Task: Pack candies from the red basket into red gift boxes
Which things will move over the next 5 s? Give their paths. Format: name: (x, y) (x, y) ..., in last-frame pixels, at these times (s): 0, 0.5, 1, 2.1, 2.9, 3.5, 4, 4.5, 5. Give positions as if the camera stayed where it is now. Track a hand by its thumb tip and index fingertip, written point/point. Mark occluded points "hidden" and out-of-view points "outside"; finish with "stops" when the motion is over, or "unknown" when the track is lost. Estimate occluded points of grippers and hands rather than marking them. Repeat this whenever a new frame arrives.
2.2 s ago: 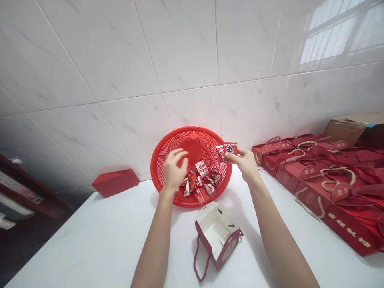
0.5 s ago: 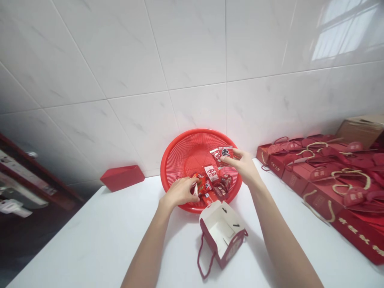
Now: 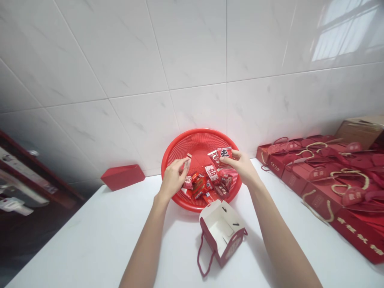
bunch of red and white candy packets: (220, 155) (220, 156) (220, 157) (223, 154) (224, 156) (216, 163) (218, 161) stops
small white and red candy packet: (187, 163) (188, 172) stops
left hand: (187, 168)/(191, 159) (184, 192)/(193, 192) (196, 181)/(202, 176) (194, 175)/(200, 172) (200, 180)/(206, 175) (201, 165)/(200, 158) (195, 169)/(197, 166) (200, 186)/(206, 182) (202, 192)/(209, 185)
right hand: (218, 158)/(218, 156) (218, 158)/(217, 156) (219, 157)/(219, 152) (221, 156)/(223, 153) (220, 158)/(223, 155) (211, 163)/(215, 161) (211, 160)/(216, 155) stops

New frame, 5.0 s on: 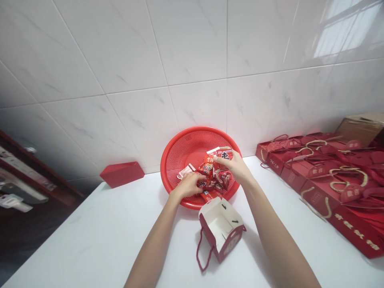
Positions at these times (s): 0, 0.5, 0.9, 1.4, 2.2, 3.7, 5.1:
red gift box with round gold emblem: (221, 230) (221, 230) (221, 230) (221, 230) (223, 237) (220, 245) (228, 259)
bunch of red and white candy packets: (219, 158) (219, 157) (220, 157) (226, 159) (224, 188) (218, 255) (233, 255)
left hand: (201, 189)/(208, 182) (194, 166)/(198, 164) (195, 188)/(202, 191) (204, 183)/(204, 173) (205, 233)/(216, 206) (202, 239)/(220, 209) (221, 281)/(232, 287)
right hand: (213, 157)/(216, 152) (213, 156)/(217, 151) (214, 155)/(217, 150) (221, 161)/(221, 151) (219, 208)/(213, 186) (223, 224)/(212, 220) outside/(242, 285)

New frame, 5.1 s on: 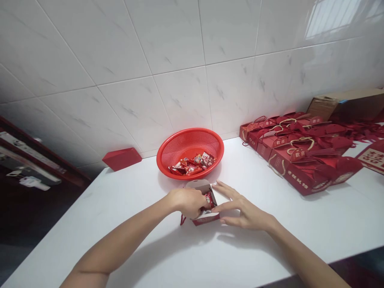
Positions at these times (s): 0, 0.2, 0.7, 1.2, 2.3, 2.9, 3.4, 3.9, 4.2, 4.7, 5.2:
red gift box with round gold emblem: (205, 204) (204, 206) (205, 209) (202, 211) (204, 215) (206, 212) (204, 209) (208, 205) (208, 209) (216, 212) (215, 203)
bunch of red and white candy packets: (208, 201) (205, 206) (207, 206) (199, 208) hidden hidden hidden hidden hidden hidden hidden
left hand: (197, 213)/(206, 218) (198, 213)/(207, 211) (203, 209)/(214, 206) (193, 198)/(187, 184) (198, 201)/(202, 200) (204, 210)/(198, 189) (194, 203)/(196, 192) (195, 212)/(197, 195) (169, 195)/(172, 185) (179, 173)/(186, 159) (215, 168)/(216, 150)
right hand: (220, 223)/(210, 213) (220, 223)/(210, 213) (217, 216)/(211, 190) (219, 203)/(216, 187) (212, 211)/(205, 206) (217, 200)/(213, 185) (215, 198)/(212, 184) (217, 195)/(218, 187) (233, 183)/(233, 173) (234, 160)/(228, 150) (207, 163)/(205, 152)

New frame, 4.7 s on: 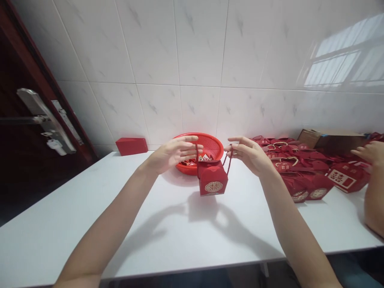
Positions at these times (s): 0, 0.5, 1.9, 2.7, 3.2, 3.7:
red gift box with round gold emblem: (212, 178) (212, 171) (209, 187) (233, 179) (354, 218) hidden
left hand: (193, 145)/(198, 140) (218, 145)/(219, 138) (206, 181)/(204, 174) (200, 183)/(201, 178) (203, 187)/(204, 184) (203, 188)/(204, 187)
right hand: (231, 145)/(228, 142) (211, 146)/(211, 139) (213, 164)/(205, 159) (245, 158)/(239, 154) (348, 176)/(345, 172) unknown

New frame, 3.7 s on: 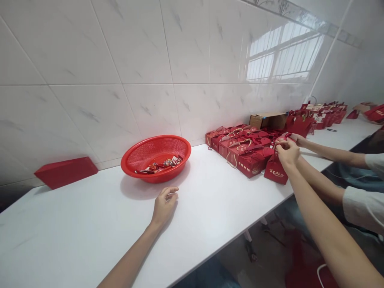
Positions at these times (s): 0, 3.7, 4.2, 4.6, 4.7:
red gift box with gold lettering and cord handles: hidden hidden (71, 169) (128, 171) (139, 175)
red floral-patterned gift box: hidden hidden (90, 196) (100, 179) (102, 176)

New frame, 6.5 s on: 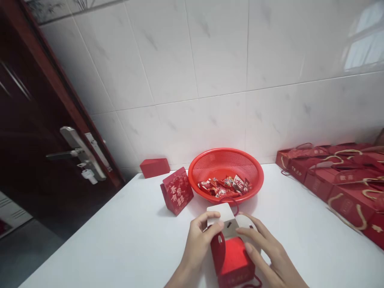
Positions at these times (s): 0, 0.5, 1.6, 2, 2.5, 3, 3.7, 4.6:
red gift box with gold lettering and cord handles: (231, 250) (230, 245) (235, 255) (236, 253) (237, 239) (233, 244) stops
red candy packet: hidden hidden hidden hidden hidden hidden (220, 184) (222, 171)
left hand: (223, 222)/(220, 217) (207, 231)/(216, 213) (210, 261)/(220, 208) (218, 263)/(222, 211) (220, 237)/(224, 212) (204, 198)/(204, 202) (224, 197)/(224, 187) (221, 175)/(223, 170)
right hand: (246, 245)/(234, 233) (242, 264)/(235, 242) (260, 280)/(246, 213) (258, 273)/(239, 212) (251, 254)/(247, 202) (274, 210)/(262, 203) (256, 217)/(252, 216) (256, 222)/(250, 219)

